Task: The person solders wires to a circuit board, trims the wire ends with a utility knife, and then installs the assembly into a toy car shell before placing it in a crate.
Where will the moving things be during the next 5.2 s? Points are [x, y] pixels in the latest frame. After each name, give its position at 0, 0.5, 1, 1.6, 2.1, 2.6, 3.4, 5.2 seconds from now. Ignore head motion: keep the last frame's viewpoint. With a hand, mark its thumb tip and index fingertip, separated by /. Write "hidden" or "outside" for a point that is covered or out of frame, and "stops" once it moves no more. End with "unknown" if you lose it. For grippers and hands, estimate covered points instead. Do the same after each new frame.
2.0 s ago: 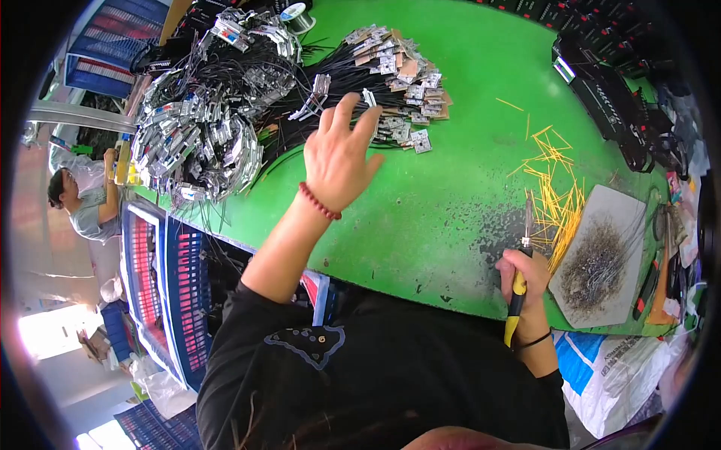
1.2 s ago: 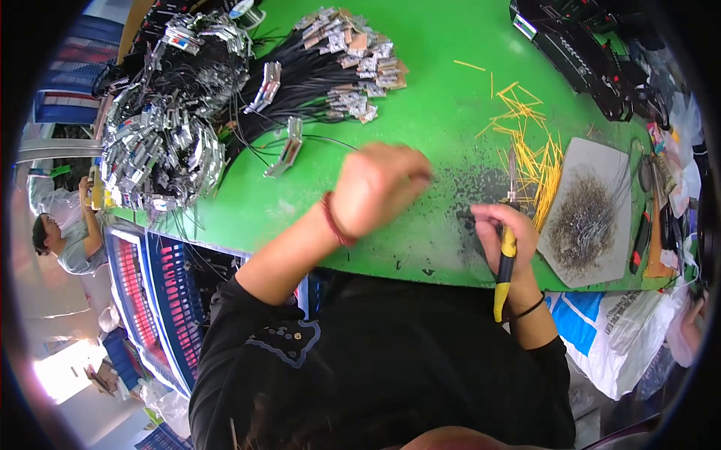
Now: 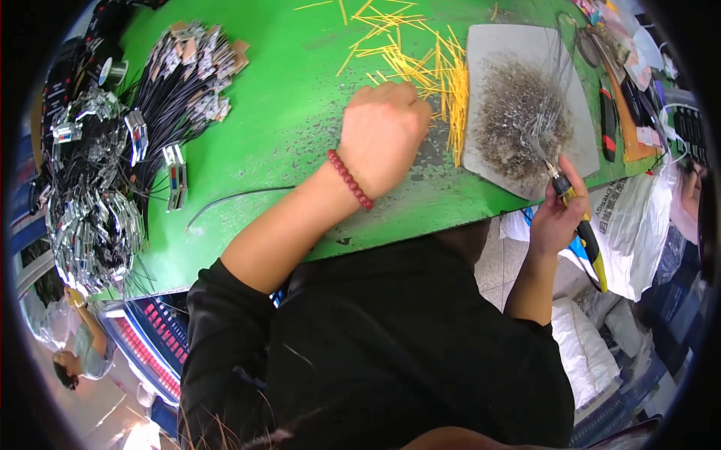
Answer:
yellow and black soldering iron: [575, 214] [593, 229] [590, 231] [536, 215] [460, 207] [456, 208] [549, 215] [461, 205]
short yellow wire: hidden hidden [359, 145] [354, 183] [346, 177] [348, 177] hidden [333, 187]
left hand: [419, 130]/[416, 127] [404, 127]/[403, 126] [346, 153]/[346, 145] [341, 187]/[338, 187] [343, 183]/[338, 188] [344, 182]/[338, 188] [420, 125]/[415, 120] unknown
right hand: [584, 192]/[567, 155] [583, 202]/[585, 198] [576, 204]/[579, 201] [518, 203]/[526, 190] [423, 200]/[436, 184] [422, 201]/[436, 185] [532, 195]/[542, 187] [425, 197]/[437, 183]

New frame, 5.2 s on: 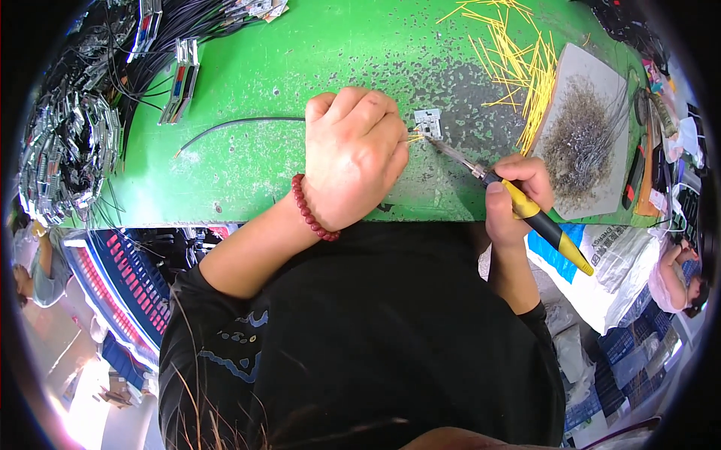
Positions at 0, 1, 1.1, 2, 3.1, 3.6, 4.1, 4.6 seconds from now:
yellow and black soldering iron: [522, 205] [500, 188] [500, 183] hidden [551, 70] [461, 141] [514, 156] [503, 164]
chrome toy car light with black wires: [180, 81] [192, 58] [190, 61] hidden hidden [181, 99] [178, 106] [177, 100]
right hand: [488, 183]/[502, 174] [474, 148]/[482, 119] [471, 146]/[477, 116] unknown

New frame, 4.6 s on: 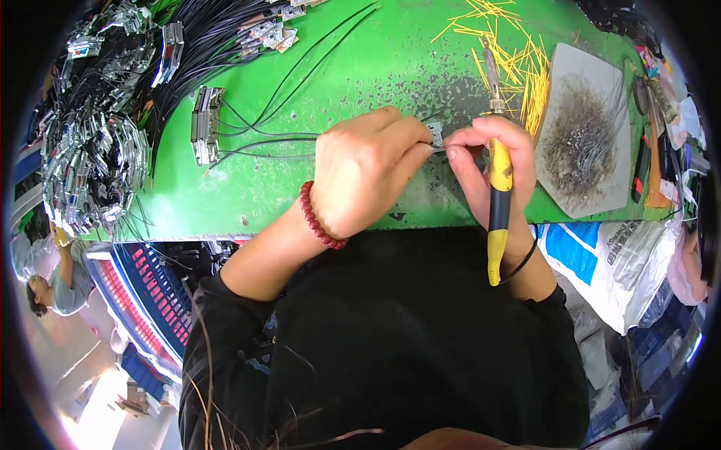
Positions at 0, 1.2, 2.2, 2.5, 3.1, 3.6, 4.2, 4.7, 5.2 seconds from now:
yellow and black soldering iron: [500, 169] [577, 216] [613, 238] [618, 240] [544, 198] [533, 193] stops
left hand: [421, 147]/[417, 142] [428, 145]/[431, 142] [418, 145]/[417, 140] [416, 146]/[417, 141] [425, 139]/[422, 139] [425, 137]/[425, 136] stops
right hand: [449, 150]/[474, 120] [577, 205]/[558, 163] [608, 211]/[612, 208] [614, 212]/[616, 210] [520, 182]/[526, 171] [504, 177]/[514, 165] stops

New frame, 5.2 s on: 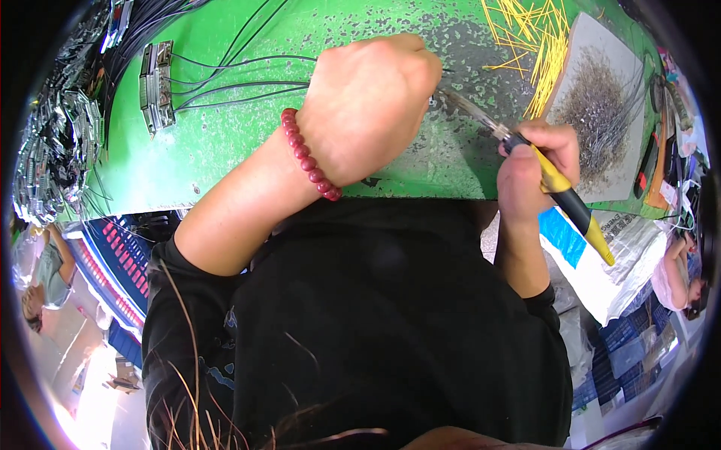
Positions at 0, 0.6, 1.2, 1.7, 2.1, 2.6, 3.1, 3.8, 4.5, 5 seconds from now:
yellow and black soldering iron: [542, 171] [543, 159] [503, 130] [645, 191] [648, 179] [593, 208] [536, 190] [524, 194] [517, 203] [526, 200]
red and black utility knife: [648, 164] [648, 164] [648, 164] [648, 164] [655, 161] [547, 121] [475, 102] [467, 106] [461, 110] [468, 109]
left hand: [413, 82]/[407, 83] [416, 84]/[409, 85] [428, 96]/[423, 78] [395, 74]/[401, 69] [417, 67]/[415, 62] [403, 38]/[404, 37] [392, 34]/[394, 28] [389, 40]/[387, 44] [390, 43]/[386, 50] [389, 48]/[384, 51]
right hand: [508, 143]/[522, 133] [508, 100]/[517, 73] [464, 100]/[467, 52] [650, 172]/[663, 175] [647, 171]/[662, 172] [566, 164]/[580, 120] [479, 151]/[515, 112] [476, 149]/[510, 115] [473, 151]/[501, 118] [480, 149]/[511, 115]

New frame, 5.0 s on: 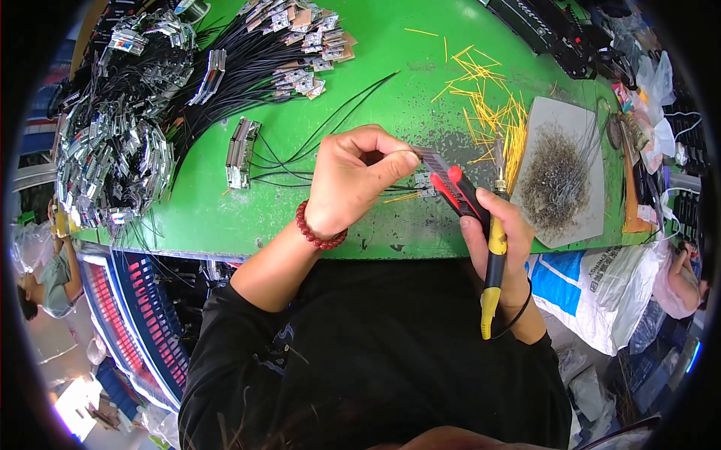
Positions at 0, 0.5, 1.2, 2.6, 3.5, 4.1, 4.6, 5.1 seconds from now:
yellow and black soldering iron: [497, 240] [494, 238] [493, 241] [491, 240] [620, 226] [505, 213] [492, 223] [502, 190]
red and black utility knife: [457, 191] [452, 191] [453, 192] [451, 192] [639, 203] [625, 197] stops
left hand: [412, 158]/[409, 160] [405, 156]/[404, 158] [408, 155]/[405, 159] [410, 158]/[409, 158] [407, 160]/[406, 166] [430, 189]/[428, 186] [427, 187]/[424, 183] [437, 187]/[433, 183]
right hand: [466, 215]/[479, 189] [460, 218]/[475, 190] [461, 217]/[474, 190] [459, 216]/[471, 192] [627, 209]/[636, 199] [466, 193]/[481, 168] [450, 202]/[469, 182] [452, 182]/[464, 142]

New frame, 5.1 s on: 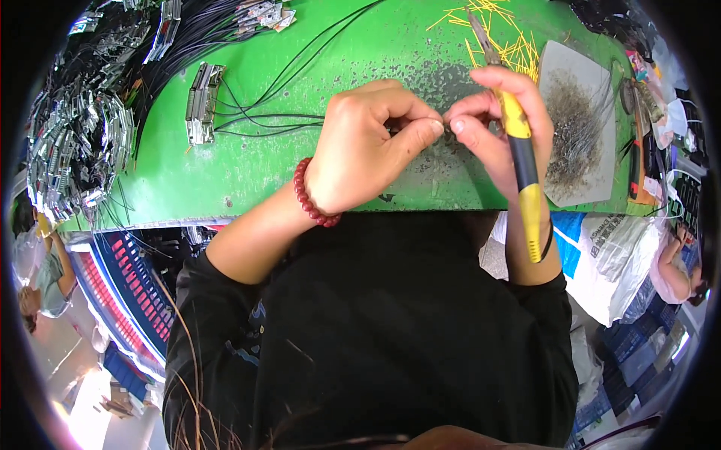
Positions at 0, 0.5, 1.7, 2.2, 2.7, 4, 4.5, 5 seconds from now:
yellow and black soldering iron: [516, 135] [517, 131] [457, 147] [527, 175] [516, 172] [517, 171] [522, 174] [528, 174]
left hand: [434, 127]/[428, 122] [437, 123]/[428, 119] [410, 119]/[403, 121] [407, 117]/[405, 119] [407, 114]/[404, 118] stops
right hand: [453, 121]/[469, 73] [453, 114]/[470, 72] [432, 133]/[433, 106] [519, 160]/[505, 124] [489, 158]/[492, 144] [486, 152]/[492, 141] [498, 156]/[502, 143] [512, 161]/[520, 137]

